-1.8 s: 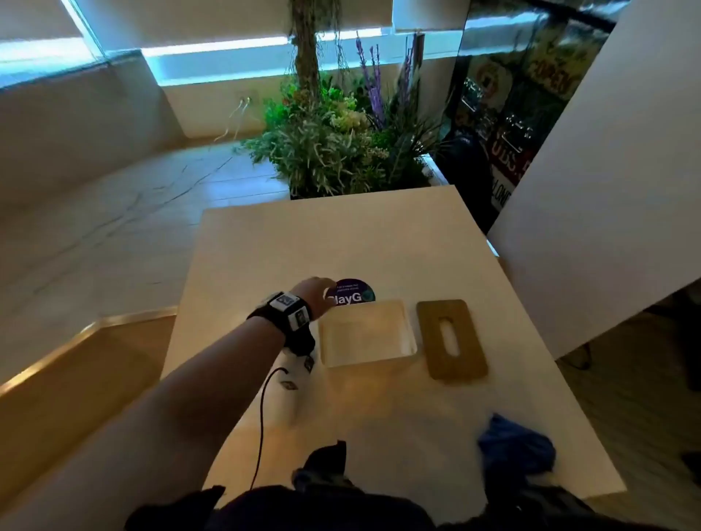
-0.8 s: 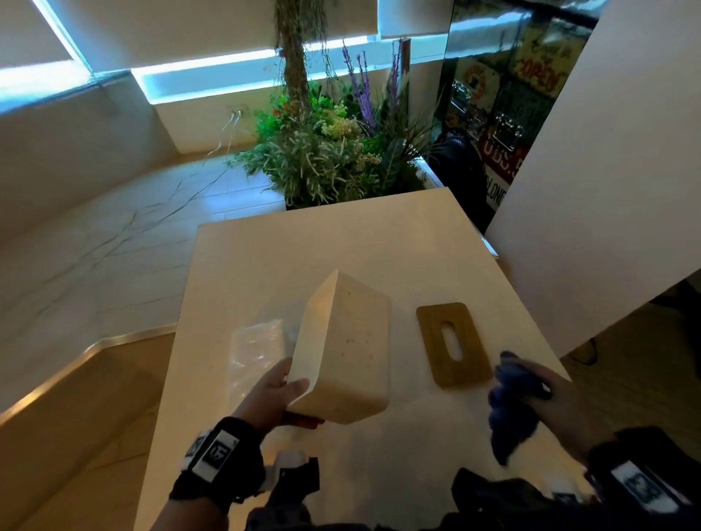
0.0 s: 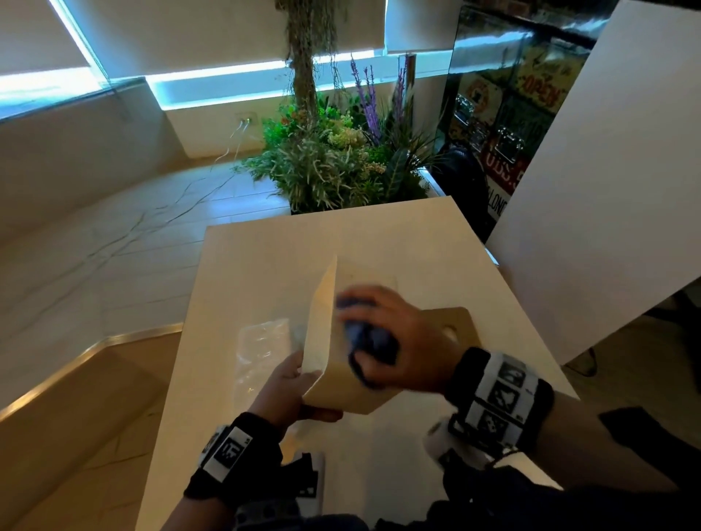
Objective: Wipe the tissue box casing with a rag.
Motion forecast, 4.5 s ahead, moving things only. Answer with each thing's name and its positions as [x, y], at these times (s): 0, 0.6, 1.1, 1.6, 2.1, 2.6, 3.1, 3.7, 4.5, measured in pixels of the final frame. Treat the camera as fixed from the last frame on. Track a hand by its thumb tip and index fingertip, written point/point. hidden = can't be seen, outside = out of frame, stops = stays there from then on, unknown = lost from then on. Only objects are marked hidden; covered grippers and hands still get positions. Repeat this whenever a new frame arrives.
white tissue box casing: [344, 342] [353, 325] [344, 335] [351, 333] [361, 337] [358, 338] [355, 332] [370, 340] [373, 356]
blue rag: [370, 337] [366, 368] [357, 343] [378, 316] [385, 311] [391, 321] [389, 317] [373, 365] [409, 322]
left hand: [333, 379]/[336, 355] [339, 379]/[338, 356] [343, 382]/[344, 357] [331, 370]/[334, 383] [332, 381]/[338, 393] [337, 386]/[339, 401] [347, 380]/[346, 393] [338, 385]/[338, 402] [334, 388]/[342, 357]
right hand: [351, 353]/[338, 312] [360, 385]/[329, 357] [346, 365]/[323, 331] [366, 324]/[358, 301] [371, 326]/[363, 304] [378, 332]/[367, 309] [373, 328]/[365, 313] [367, 389]/[354, 382] [395, 340]/[376, 313]

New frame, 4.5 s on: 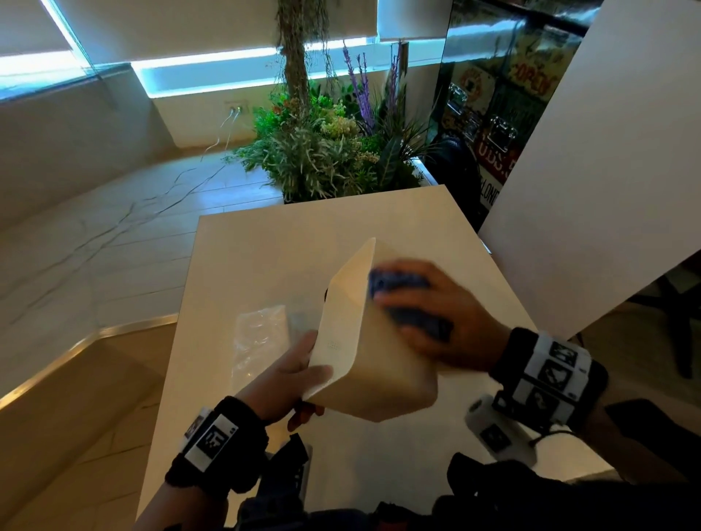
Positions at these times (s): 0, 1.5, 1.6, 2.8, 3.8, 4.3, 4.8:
white tissue box casing: [370, 339] [362, 362] [364, 355] hidden [368, 337] [361, 325] [347, 338]
blue rag: [407, 301] [398, 298] [408, 285] hidden [414, 240] [408, 283] [414, 306]
left hand: [334, 368]/[341, 338] [331, 386]/[333, 350] [333, 390]/[331, 349] unknown
right hand: [394, 318]/[375, 293] [387, 313]/[361, 292] [388, 268]/[373, 252] unknown

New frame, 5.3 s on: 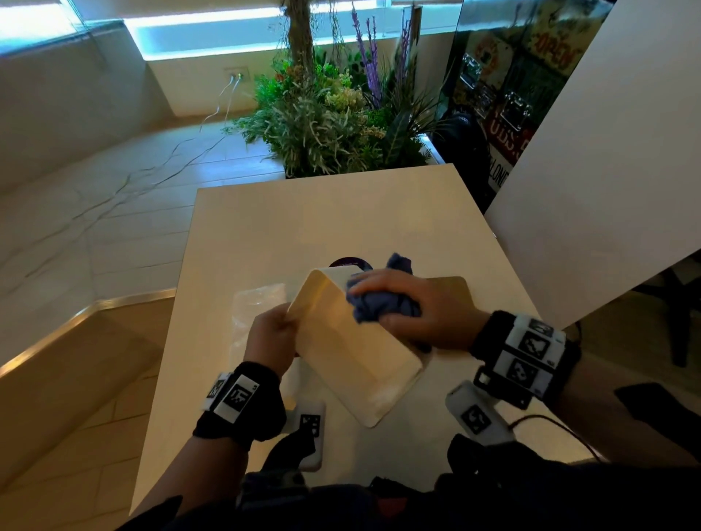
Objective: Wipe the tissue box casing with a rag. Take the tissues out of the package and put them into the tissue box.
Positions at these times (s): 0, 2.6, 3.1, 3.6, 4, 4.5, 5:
white tissue box casing: [356, 345] [370, 298] stops
blue rag: [383, 298] [507, 387] stops
clear plastic tissue wrapper: [254, 312] [254, 312] [254, 312] [254, 312] [254, 312] [254, 312] [239, 328]
left hand: [295, 329]/[318, 320] [338, 331]/[335, 330] [333, 326]/[325, 330] [231, 380]/[211, 349] [278, 380]/[253, 331] [281, 381]/[256, 334] [281, 385]/[258, 336]

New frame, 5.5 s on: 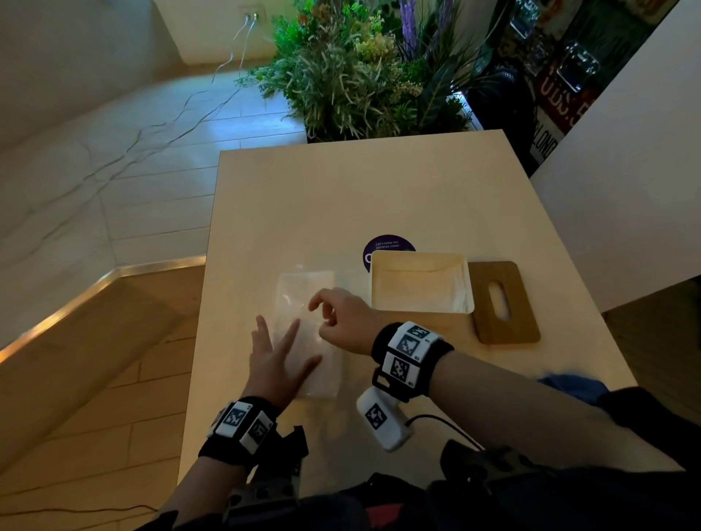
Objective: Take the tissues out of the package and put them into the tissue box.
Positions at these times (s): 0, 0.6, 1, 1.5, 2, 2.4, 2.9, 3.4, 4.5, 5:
clear plastic tissue wrapper: [305, 323] [245, 330] stops
stack of white tissues: [307, 332] [307, 332] [307, 332] [307, 332] [309, 331] [298, 330] [304, 330] [306, 330] [420, 267] [422, 286]
left hand: [320, 360]/[295, 317] [221, 351]/[208, 341] [223, 360]/[205, 335] [283, 348]/[270, 338] [293, 336]/[294, 342] [295, 325]/[286, 330] [301, 331]/[280, 297] [296, 345]/[290, 304] [389, 261]/[366, 247] [388, 273]/[381, 258]
right hand: [324, 323]/[311, 308] [332, 386]/[320, 390] [343, 362]/[331, 359] [330, 341]/[330, 312] [317, 321]/[335, 302] [308, 333]/[308, 313] [310, 334]/[305, 311] [311, 344]/[313, 287] [461, 273]/[467, 259] [448, 290]/[452, 284]

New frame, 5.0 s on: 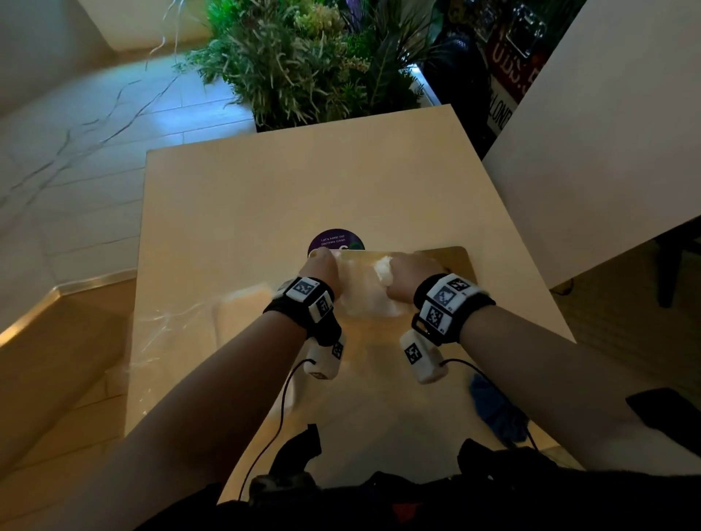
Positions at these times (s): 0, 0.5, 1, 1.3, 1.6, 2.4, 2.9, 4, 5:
stack of white tissues: [243, 317] [243, 317] [243, 317] [243, 317] [243, 317] [243, 317] [253, 349] [239, 350] [361, 282]
left hand: [327, 273]/[322, 257] [327, 266]/[330, 250] [360, 302]/[354, 299] [322, 308]/[322, 304] [330, 317]/[333, 315] [304, 292]/[310, 287] [238, 362]/[227, 347] [236, 343]/[223, 331] [331, 285]/[313, 272]
right hand: [390, 286]/[395, 279] [400, 269]/[396, 242] [364, 295]/[356, 282] [393, 289]/[375, 279] [385, 288]/[369, 275] [372, 267]/[366, 258] [272, 355]/[265, 334] [245, 354]/[241, 329] [390, 283]/[399, 267]

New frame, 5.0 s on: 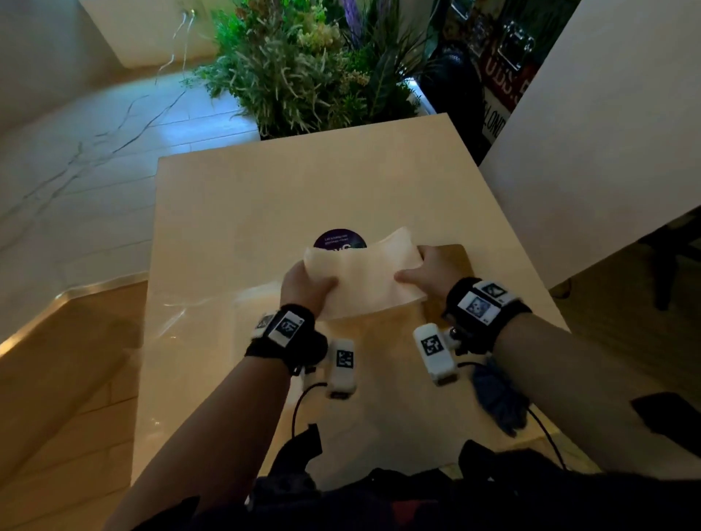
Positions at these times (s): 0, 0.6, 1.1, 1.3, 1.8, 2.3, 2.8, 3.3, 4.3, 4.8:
stack of white tissues: [259, 310] [259, 310] [259, 310] [259, 310] [259, 310] [259, 310] [259, 310] [259, 310] [259, 310] [246, 342]
left hand: [336, 277]/[318, 266] [339, 270]/[342, 261] [359, 284]/[371, 272] [364, 302]/[372, 290] [357, 307]/[371, 293] [345, 301]/[346, 280] [341, 300]/[350, 282] [351, 299]/[353, 284] [244, 357]/[238, 343] [253, 352]/[224, 336]
right hand: [391, 275]/[400, 261] [386, 272]/[382, 273] [406, 274]/[388, 265] [396, 271]/[399, 266] [408, 277]/[403, 274] [407, 288]/[402, 277] [402, 272]/[396, 265] [404, 285]/[391, 271] [290, 346]/[277, 330] [268, 340]/[263, 330]

